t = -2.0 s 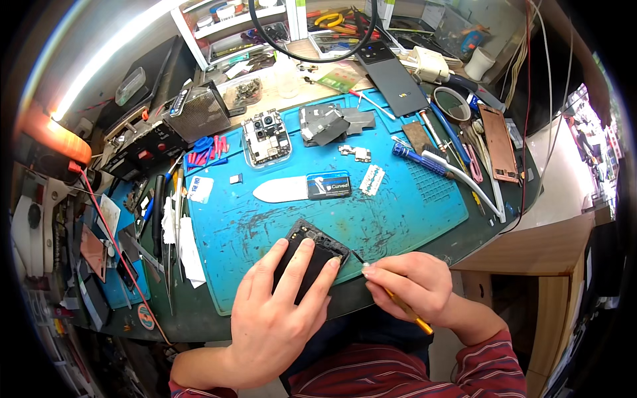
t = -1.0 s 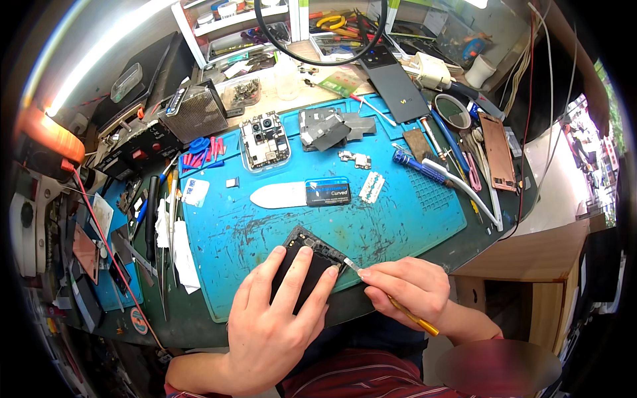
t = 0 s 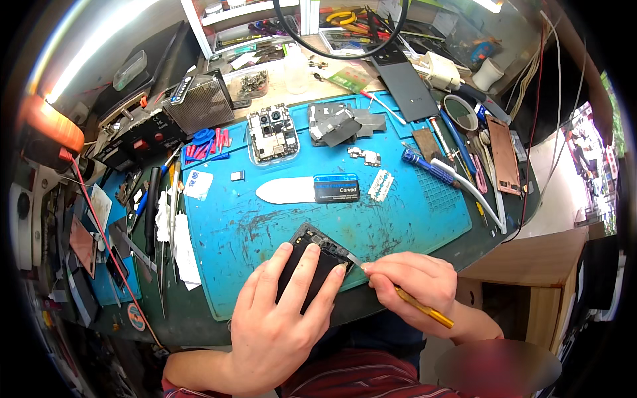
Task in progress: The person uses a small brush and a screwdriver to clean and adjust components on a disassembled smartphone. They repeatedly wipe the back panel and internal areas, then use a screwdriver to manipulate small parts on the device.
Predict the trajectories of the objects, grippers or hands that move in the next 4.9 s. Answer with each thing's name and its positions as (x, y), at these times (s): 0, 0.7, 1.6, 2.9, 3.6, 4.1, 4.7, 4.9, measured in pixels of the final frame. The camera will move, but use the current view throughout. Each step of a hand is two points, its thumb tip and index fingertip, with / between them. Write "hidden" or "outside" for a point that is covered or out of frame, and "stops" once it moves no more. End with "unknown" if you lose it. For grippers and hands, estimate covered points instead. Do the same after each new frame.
gold-handled scraper knife: (403, 294) (398, 294) (402, 296) (415, 270) (390, 299) (379, 306) (372, 296) (381, 291)
right hand: (372, 281)/(372, 270) (368, 280)/(367, 268) (371, 278)/(369, 268) (375, 276)/(376, 250) (373, 285)/(363, 273) (365, 285)/(354, 269) (357, 274)/(346, 260) (362, 273)/(355, 260)

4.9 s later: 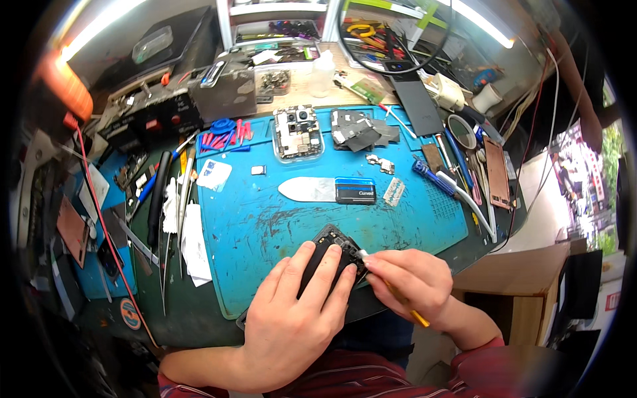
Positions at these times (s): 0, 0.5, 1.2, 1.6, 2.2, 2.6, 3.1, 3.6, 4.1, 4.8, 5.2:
black disassembled smartphone frame: (324, 269) (308, 296) (290, 308) (323, 278) (333, 276) (335, 274) (338, 274) stops
gold-handled scraper knife: (392, 289) (416, 283) (435, 324) (431, 279) (401, 287) (399, 291) (398, 290) (399, 287) (399, 289) (385, 249) (431, 257)
left hand: (332, 301)/(347, 269) (319, 334)/(317, 294) (306, 339)/(293, 316) (318, 309)/(341, 266) (332, 317)/(351, 269) (332, 318)/(352, 271) (333, 314)/(351, 270) (333, 315)/(353, 270) (336, 311)/(355, 268) unknown
right hand: (373, 272)/(370, 258) (386, 281)/(391, 256) (410, 359)/(406, 299) (404, 279)/(397, 252) (376, 280)/(377, 262) (376, 281)/(377, 265) (376, 279)/(376, 265) (375, 274)/(374, 259) (379, 270)/(374, 259) (358, 243)/(364, 232) (402, 246)/(399, 225)

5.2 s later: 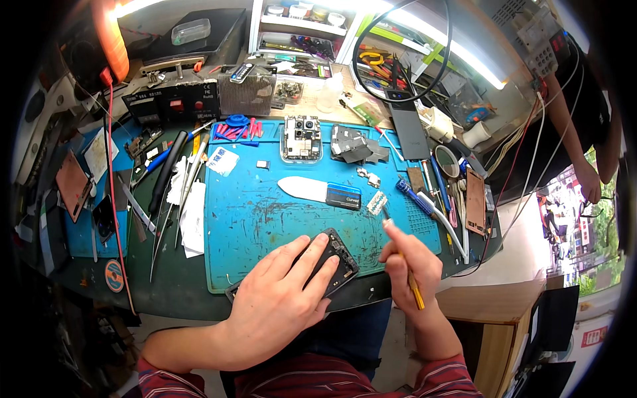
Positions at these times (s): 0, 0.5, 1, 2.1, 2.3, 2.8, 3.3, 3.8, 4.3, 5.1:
gold-handled scraper knife: (405, 263) (392, 281) (390, 279) (386, 280) (386, 281) (384, 278) (382, 279) (385, 282) (380, 279) (398, 267)
right hand: (380, 251)/(379, 230) (363, 277)/(364, 262) (363, 275)/(362, 262) (362, 273)/(361, 261) (361, 273)/(360, 262) (360, 272)/(357, 260) (359, 272)/(357, 260) (359, 273)/(357, 263) (357, 273)/(355, 263) (373, 254)/(371, 245)

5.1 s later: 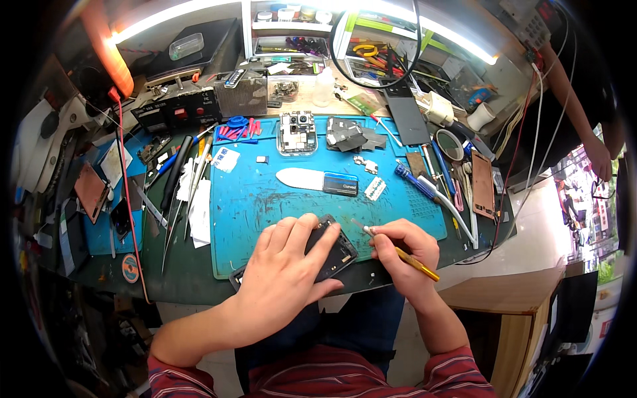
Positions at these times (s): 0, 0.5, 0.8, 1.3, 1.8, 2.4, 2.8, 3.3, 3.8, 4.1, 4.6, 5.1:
black disassembled smartphone frame: (322, 253) (302, 255) (311, 251) (314, 253) (317, 249) stops
gold-handled scraper knife: (399, 252) (387, 259) (382, 264) (383, 257) (391, 264) (393, 266) (389, 256) (394, 272) (393, 278) (406, 239) (404, 248) (396, 276)
left hand: (327, 284)/(336, 234) (325, 319)/(333, 289) (313, 293)/(325, 259) (319, 293)/(328, 252) (325, 290)/(329, 259) (325, 296)/(323, 254) stops
right hand: (373, 240)/(370, 231) (362, 251)/(358, 241) (358, 254)/(352, 244) (365, 249)/(359, 239) (365, 255)/(364, 243) (366, 255)/(363, 244) (364, 250)/(360, 240) (369, 261)/(368, 252) (366, 264)/(366, 254) (372, 234)/(369, 243) (387, 232)/(370, 242) (368, 259)/(365, 252)

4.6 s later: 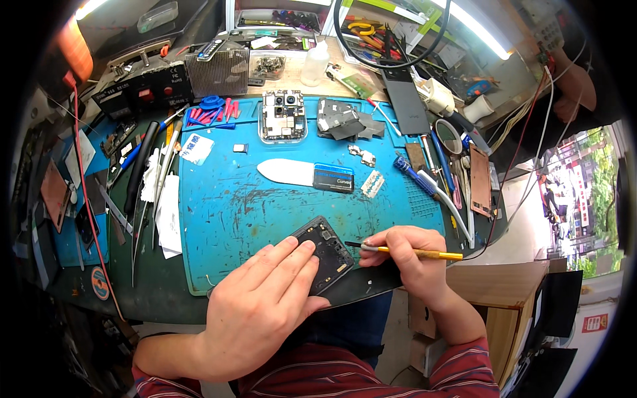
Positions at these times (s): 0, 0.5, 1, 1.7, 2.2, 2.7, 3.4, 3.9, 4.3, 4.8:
gold-handled scraper knife: (405, 252) (396, 285) (406, 239) (402, 269) (397, 243) (396, 242) (378, 272) (378, 271) (373, 276) (368, 276)
right hand: (387, 234)/(366, 244) (365, 265)/(362, 257) (380, 225)/(363, 239) (377, 253)/(363, 251) (367, 232)/(353, 236) (364, 232)/(352, 236) (349, 261)/(353, 247) (352, 260)/(354, 250) (348, 260)/(349, 250) (345, 262)/(345, 249)

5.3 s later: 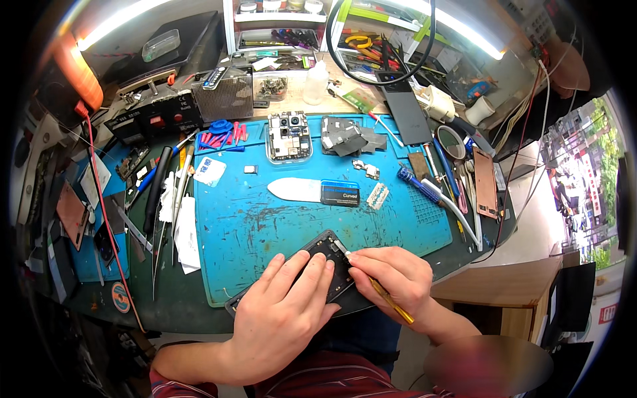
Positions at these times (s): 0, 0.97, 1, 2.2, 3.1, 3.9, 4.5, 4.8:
black disassembled smartphone frame: (323, 271) (330, 279) (329, 280) (324, 317) (324, 317) (324, 317) (327, 284) (327, 296)
gold-handled scraper knife: (376, 285) (373, 279) (372, 279) (381, 253) (380, 245) (376, 259) (388, 272) (371, 278)
right hand: (353, 270)/(353, 259) (346, 267)/(349, 253) (347, 267)/(350, 253) (360, 243)/(361, 224) (363, 234)/(363, 218) (354, 252)/(357, 229) (359, 255)/(364, 223) (348, 264)/(348, 232)

